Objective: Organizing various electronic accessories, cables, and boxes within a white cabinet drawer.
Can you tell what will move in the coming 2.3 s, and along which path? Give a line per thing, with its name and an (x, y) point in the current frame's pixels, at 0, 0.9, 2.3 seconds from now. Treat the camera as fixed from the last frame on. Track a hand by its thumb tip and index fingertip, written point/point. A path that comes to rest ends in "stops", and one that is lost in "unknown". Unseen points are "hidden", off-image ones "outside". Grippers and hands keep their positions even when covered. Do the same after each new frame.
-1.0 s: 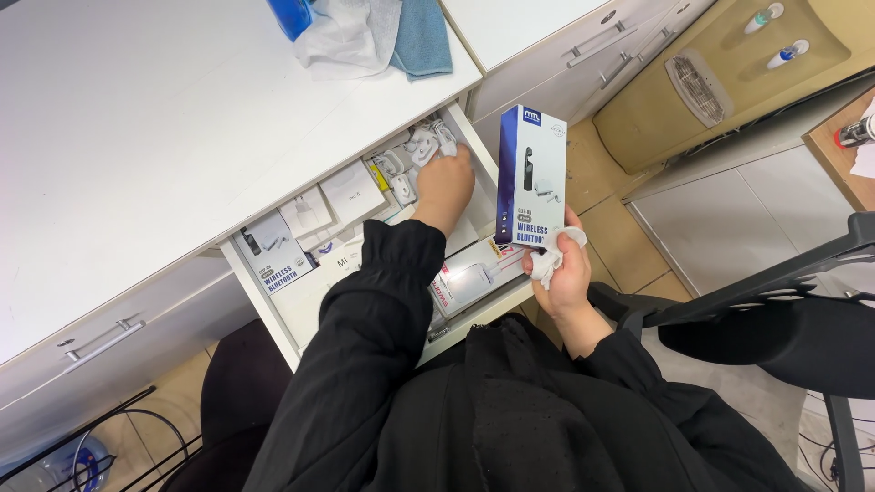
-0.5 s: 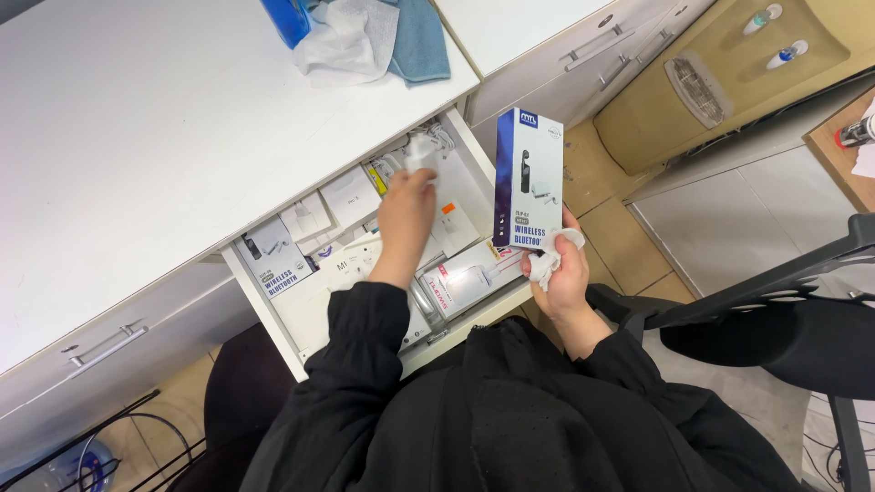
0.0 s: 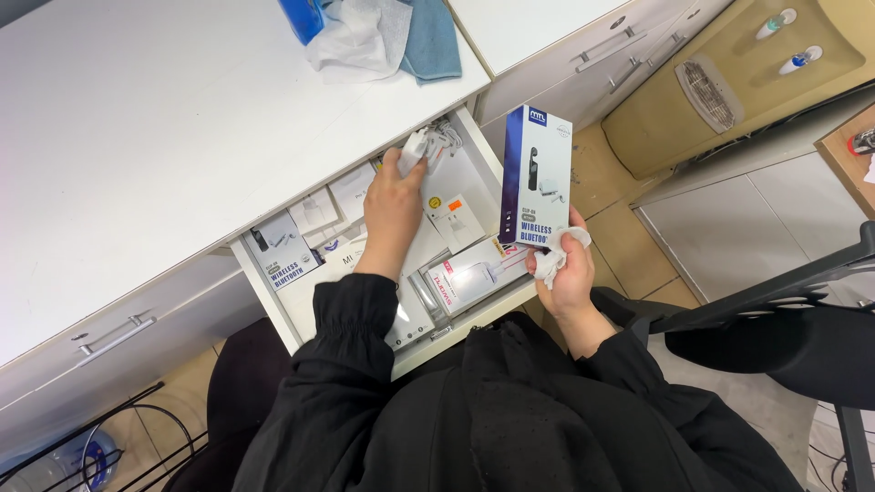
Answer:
left hand: (409, 183)/(421, 160) (432, 182)/(430, 154) (445, 145)/(453, 131)

